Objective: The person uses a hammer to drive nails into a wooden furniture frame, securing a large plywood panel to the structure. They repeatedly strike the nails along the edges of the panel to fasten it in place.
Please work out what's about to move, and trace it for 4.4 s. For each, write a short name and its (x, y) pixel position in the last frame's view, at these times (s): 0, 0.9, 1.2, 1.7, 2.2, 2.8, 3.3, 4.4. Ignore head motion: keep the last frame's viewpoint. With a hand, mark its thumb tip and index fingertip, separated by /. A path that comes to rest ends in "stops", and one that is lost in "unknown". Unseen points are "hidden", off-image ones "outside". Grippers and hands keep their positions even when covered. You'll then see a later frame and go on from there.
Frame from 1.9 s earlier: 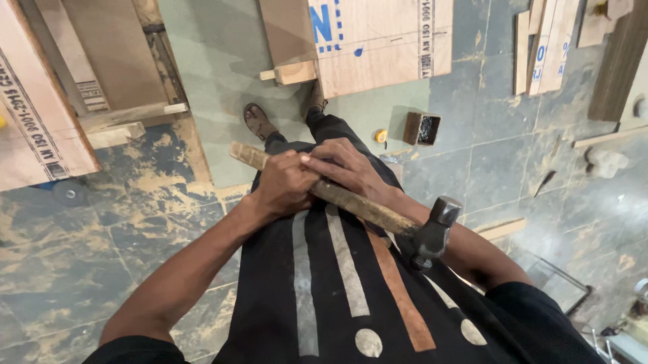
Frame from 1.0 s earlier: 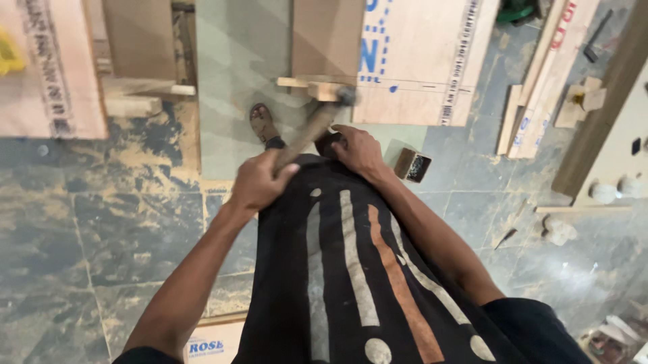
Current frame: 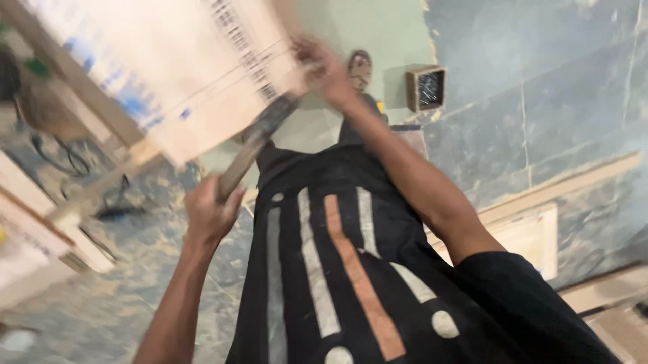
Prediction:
ball-peen hammer with wooden handle: (246, 157) outside outside outside outside outside (114, 76) (201, 190)
left hand: (247, 183)/(229, 179) (272, 2)/outside (289, 2)/outside outside outside (247, 21)/(195, 11) (191, 74)/(144, 75) (232, 211)/(226, 216)
right hand: (304, 74)/(297, 37) (297, 105)/(286, 38) (298, 110)/(279, 43) (294, 103)/(287, 49) (290, 105)/(288, 52) (292, 104)/(290, 55) (298, 104)/(292, 56) (300, 99)/(286, 38)

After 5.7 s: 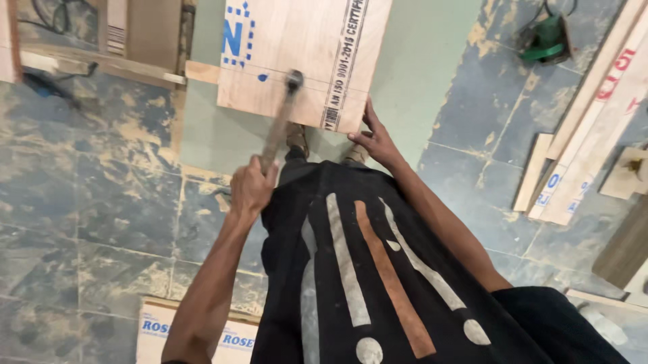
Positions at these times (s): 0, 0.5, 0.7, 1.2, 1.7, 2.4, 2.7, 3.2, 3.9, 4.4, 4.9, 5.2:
ball-peen hammer with wooden handle: (273, 142) (269, 143) (246, 145) (252, 131) (207, 126) (271, 146) (254, 134) (247, 146) (190, 167) (149, 244) (152, 248) (195, 113)
left hand: (281, 164)/(268, 164) (275, 165)/(263, 164) (257, 178)/(251, 170) (261, 165)/(252, 158) (234, 163)/(230, 152) (276, 170)/(265, 169) (265, 168)/(258, 160) (263, 170)/(255, 161) (232, 169)/(226, 166) (185, 192)/(188, 178) (210, 206)/(201, 184) (211, 155)/(202, 158)
right hand: (353, 137)/(371, 97) (349, 134)/(366, 96) (349, 136)/(369, 96) (350, 136)/(369, 95) (369, 82)/(378, 66) (366, 78)/(368, 72) stops

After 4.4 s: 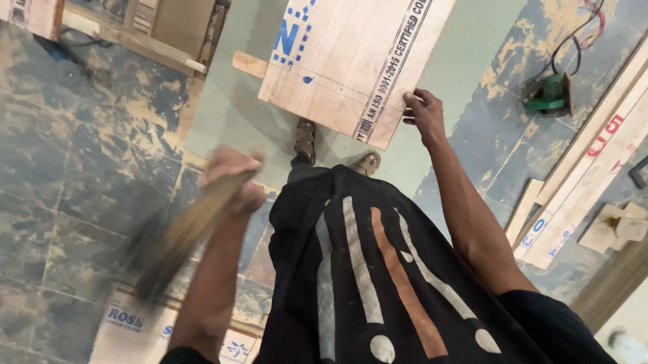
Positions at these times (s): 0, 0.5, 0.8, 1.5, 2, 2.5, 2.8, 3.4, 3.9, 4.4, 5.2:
ball-peen hammer with wooden handle: (197, 217) (198, 223) (251, 101) (114, 220) (196, 184) (260, 145) (276, 105) outside outside outside outside
left hand: (242, 172)/(242, 160) (260, 190)/(250, 168) (258, 143)/(246, 145) (218, 177)/(209, 164) (257, 168)/(247, 157) (276, 165)/(266, 164) (295, 129)/(273, 122) outside/(520, 4) (486, 57)/(471, 65) outside outside
right hand: (406, 94)/(405, 91) (408, 97)/(406, 96) (404, 97)/(403, 95) (410, 97)/(410, 94) (408, 96)/(408, 94) (407, 102)/(408, 98) (400, 103)/(400, 95) (614, 145)/(611, 146) outside outside outside

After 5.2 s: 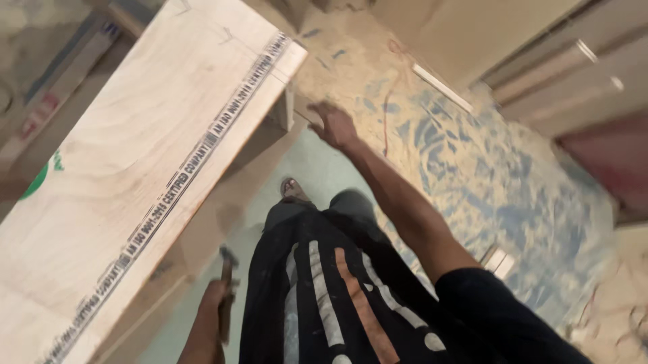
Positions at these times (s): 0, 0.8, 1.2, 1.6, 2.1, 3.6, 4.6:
ball-peen hammer with wooden handle: (225, 295) (320, 145) (350, 142) (330, 132) (331, 140) (265, 108) (272, 86)
left hand: (241, 278)/(238, 287) (327, 133)/(320, 135) (356, 135)/(359, 141) (337, 129)/(331, 133) (336, 138)/(329, 142) (311, 127)/(292, 143) (312, 116)/(297, 129)
right hand: (310, 128)/(309, 106) (285, 87)/(264, 65) (289, 79)/(262, 63) (283, 82)/(262, 62) (285, 83)/(262, 62) (286, 83)/(261, 41) (287, 81)/(259, 42)

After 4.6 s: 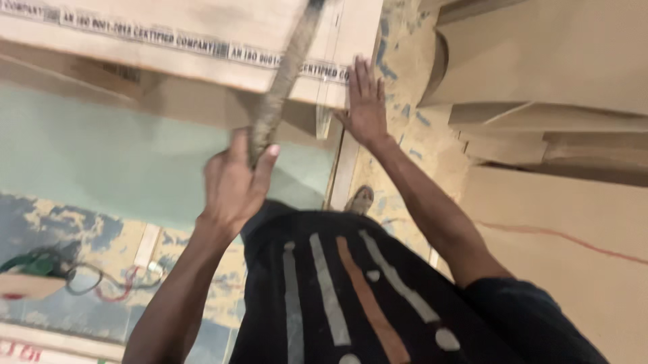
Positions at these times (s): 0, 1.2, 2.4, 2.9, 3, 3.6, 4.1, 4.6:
ball-peen hammer with wooden handle: (280, 89) (261, 104) (290, 134) (295, 138) (291, 140) (288, 17) outside outside
left hand: (269, 149)/(249, 139) (271, 154)/(263, 156) (298, 167)/(285, 159) (300, 163)/(284, 163) (296, 169)/(280, 164) (299, 33)/(293, 49) outside/(303, 6) outside/(302, 12)
right hand: (332, 112)/(352, 65) (345, 96)/(332, 89) (343, 100)/(334, 95) (347, 112)/(326, 118) (359, 119)/(348, 123) outside outside outside

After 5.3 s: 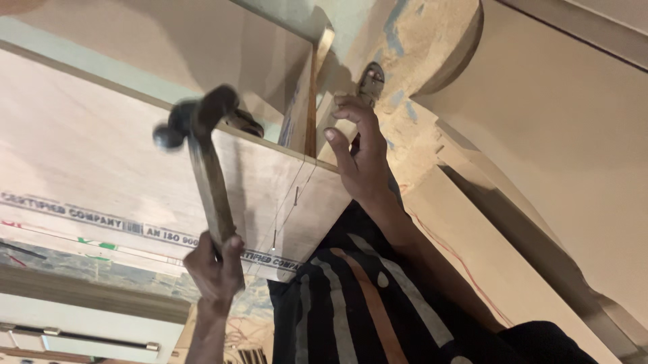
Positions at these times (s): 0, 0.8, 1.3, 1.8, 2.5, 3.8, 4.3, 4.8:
ball-peen hammer with wooden handle: (213, 197) outside outside outside outside (273, 301) (262, 281) (273, 259)
left hand: (232, 238)/(233, 235) outside outside outside outside (305, 348)/(293, 339) (299, 331)/(292, 324) (298, 299)/(290, 296)
right hand: (328, 130)/(337, 111) (325, 143)/(337, 120) (328, 137)/(340, 118) (327, 138)/(338, 116) (329, 133)/(341, 111) unknown

